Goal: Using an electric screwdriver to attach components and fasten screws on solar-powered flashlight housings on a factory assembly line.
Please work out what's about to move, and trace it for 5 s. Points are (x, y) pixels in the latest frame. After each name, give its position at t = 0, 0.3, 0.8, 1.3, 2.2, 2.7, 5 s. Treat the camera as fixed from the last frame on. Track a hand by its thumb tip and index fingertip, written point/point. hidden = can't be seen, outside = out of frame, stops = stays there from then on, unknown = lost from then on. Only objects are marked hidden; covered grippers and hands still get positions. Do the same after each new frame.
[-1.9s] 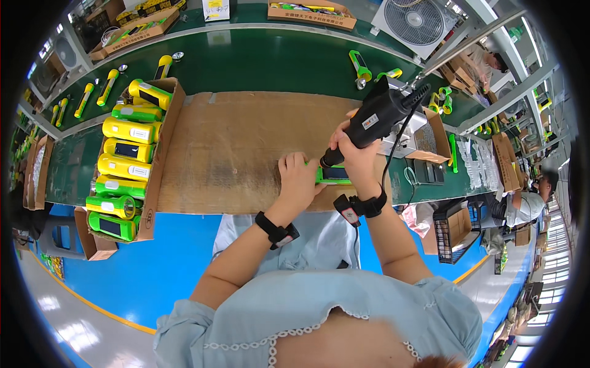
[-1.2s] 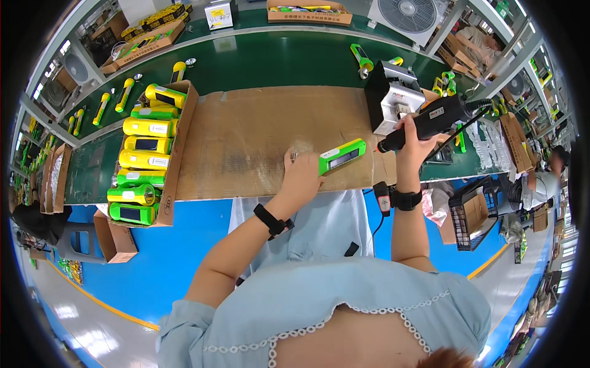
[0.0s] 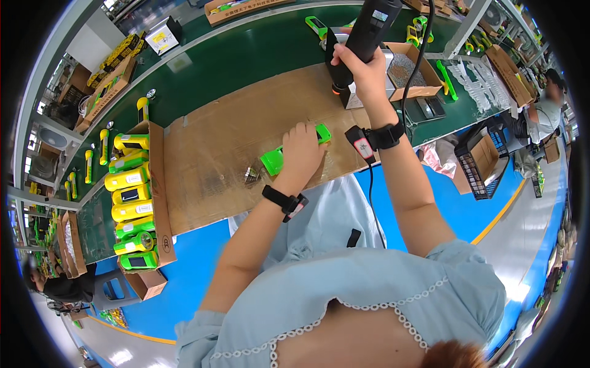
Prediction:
black electric screwdriver: (366, 35) (368, 77) (363, 80) (344, 78) (423, 96) (396, 102) (368, 105)
green-topped solar flashlight: (295, 150) (297, 153) (298, 155) (297, 154) (284, 181) (290, 173) (307, 168)
left hand: (323, 147)/(314, 128) (330, 149)/(319, 133) (332, 150)/(322, 135) (331, 148)/(320, 133) (312, 188)/(309, 186) (323, 181)/(325, 165) (341, 175)/(333, 154)
right hand: (334, 52)/(344, 30) (333, 89)/(349, 62) (328, 98)/(348, 74) (316, 100)/(329, 76) (422, 105)/(414, 73) (427, 111)/(373, 68) (389, 118)/(351, 96)

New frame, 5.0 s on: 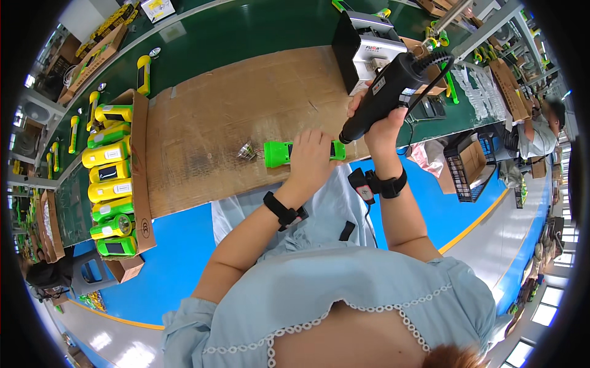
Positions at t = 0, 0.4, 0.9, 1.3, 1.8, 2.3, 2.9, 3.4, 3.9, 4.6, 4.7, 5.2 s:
black electric screwdriver: (384, 95) (387, 95) (377, 90) (377, 85) (437, 108) (422, 103) (395, 107) (387, 108) (385, 106) (404, 109) (412, 110) (422, 112)
green-topped solar flashlight: (303, 153) (304, 152) (303, 152) (304, 150) (292, 145) (278, 149) (300, 152) (299, 151) (299, 151) (299, 151) (300, 151) (292, 158)
left hand: (338, 163)/(333, 140) (339, 164)/(334, 140) (338, 163)/(333, 140) (338, 163)/(335, 139) (309, 161)/(296, 126) (312, 164)/(321, 142) (335, 173)/(335, 149) (335, 172)/(334, 149) (336, 172)/(335, 148) (336, 171)/(335, 147) (336, 171)/(336, 148) (322, 182)/(318, 157)
right hand: (407, 112)/(364, 82) (410, 110)/(365, 74) (399, 104)/(354, 79) (398, 96)/(358, 75) (447, 122)/(427, 80) (453, 120)/(397, 71) (423, 123)/(371, 86) (396, 128)/(363, 95) (401, 128)/(365, 97) (426, 128)/(380, 85) (443, 131)/(389, 83) (454, 135)/(400, 86)

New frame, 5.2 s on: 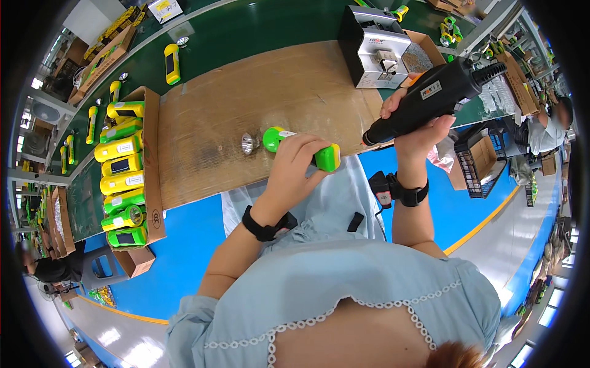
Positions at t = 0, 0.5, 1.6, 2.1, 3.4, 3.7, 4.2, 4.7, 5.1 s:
black electric screwdriver: (426, 99) (396, 100) (395, 110) (394, 110) (375, 71) (367, 66) (357, 65) stops
green-topped solar flashlight: (301, 148) (286, 225) (316, 284) (311, 258) (294, 132) (295, 131) (295, 127) stops
left hand: (330, 171)/(326, 146) (306, 265)/(284, 211) (311, 268)/(323, 297) (350, 264)/(329, 274) (327, 111)/(318, 117) (324, 110)/(317, 117) (329, 110)/(322, 114) stops
right hand: (457, 120)/(404, 75) (426, 115)/(378, 78) (428, 118)/(379, 89) (428, 120)/(379, 85) (397, 83)/(356, 56) (385, 79)/(345, 58) (372, 75)/(339, 57) (380, 66)/(336, 51) (385, 76)/(339, 60)

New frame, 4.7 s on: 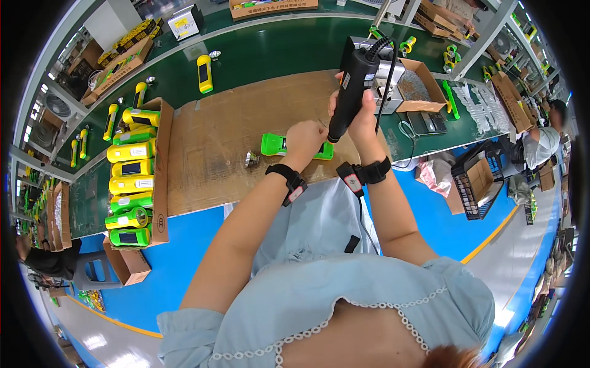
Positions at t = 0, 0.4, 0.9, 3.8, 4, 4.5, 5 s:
black electric screwdriver: (352, 92) (355, 92) (371, 88) (425, 78) (439, 72) (413, 49) (426, 69)
green-topped solar flashlight: (297, 147) (298, 147) (297, 145) (395, 44) stops
yellow-topped solar flashlight: (205, 74) (205, 74) (205, 74) (237, 91) (258, 125) (280, 167) (305, 156)
yellow-topped solar flashlight: (139, 97) (139, 97) (139, 97) (222, 79) (236, 120) (236, 126) (236, 126)
left hand: (326, 133)/(321, 136) (329, 132)/(323, 136) (331, 140)/(325, 137) (244, 96)/(232, 85) (260, 139)/(246, 123) (296, 201)/(292, 166) (333, 167)/(321, 148)
right hand: (373, 90)/(336, 78) (377, 99)/(339, 86) (398, 91)/(360, 71) (404, 74)/(423, 61) (418, 61)/(437, 56) (394, 51)/(409, 47) (408, 62)/(422, 61)

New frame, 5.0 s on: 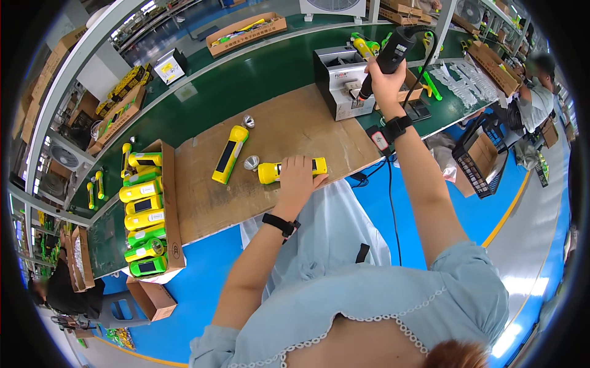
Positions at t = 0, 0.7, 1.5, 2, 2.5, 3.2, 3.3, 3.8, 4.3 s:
black electric screwdriver: (387, 61) (376, 103) (351, 121) (395, 78) (378, 48) (349, 99) (346, 104) (357, 96) (377, 53)
left hand: (325, 176)/(310, 160) (328, 171)/(313, 158) (327, 173)/(313, 158) (328, 173)/(314, 158) (327, 174)/(313, 160) (328, 172)/(314, 158) (329, 172)/(314, 157) (322, 174)/(309, 159) (289, 187)/(280, 169)
right hand: (367, 60)/(381, 54) (356, 108)/(362, 96) (327, 136)/(338, 113) (370, 77)/(385, 55) (361, 50)/(368, 35) (328, 111)/(330, 101) (324, 118)/(329, 95) (336, 102)/(344, 79) (361, 51)/(371, 41)

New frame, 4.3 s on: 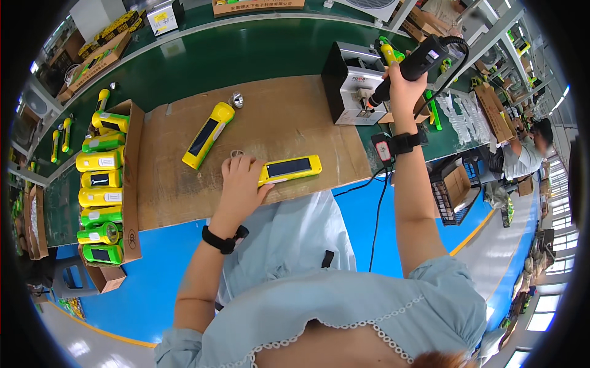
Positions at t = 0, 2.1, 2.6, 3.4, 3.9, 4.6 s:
black electric screwdriver: (408, 70) (422, 77) (395, 115) (339, 131) (333, 133) (420, 83)
yellow-topped solar flashlight: (280, 171) (300, 165) (294, 166) (287, 168) (282, 168) (297, 173)
left hand: (270, 186)/(264, 163) (347, 69)/(335, 62) (288, 182)/(282, 157) (287, 178)/(280, 159) (283, 178)/(278, 159) (279, 186)/(279, 162)
right hand: (392, 62)/(405, 55) (401, 70)/(415, 59) (363, 115)/(377, 88) (296, 150)/(313, 117) (299, 145)/(320, 111) (402, 72)/(418, 67)

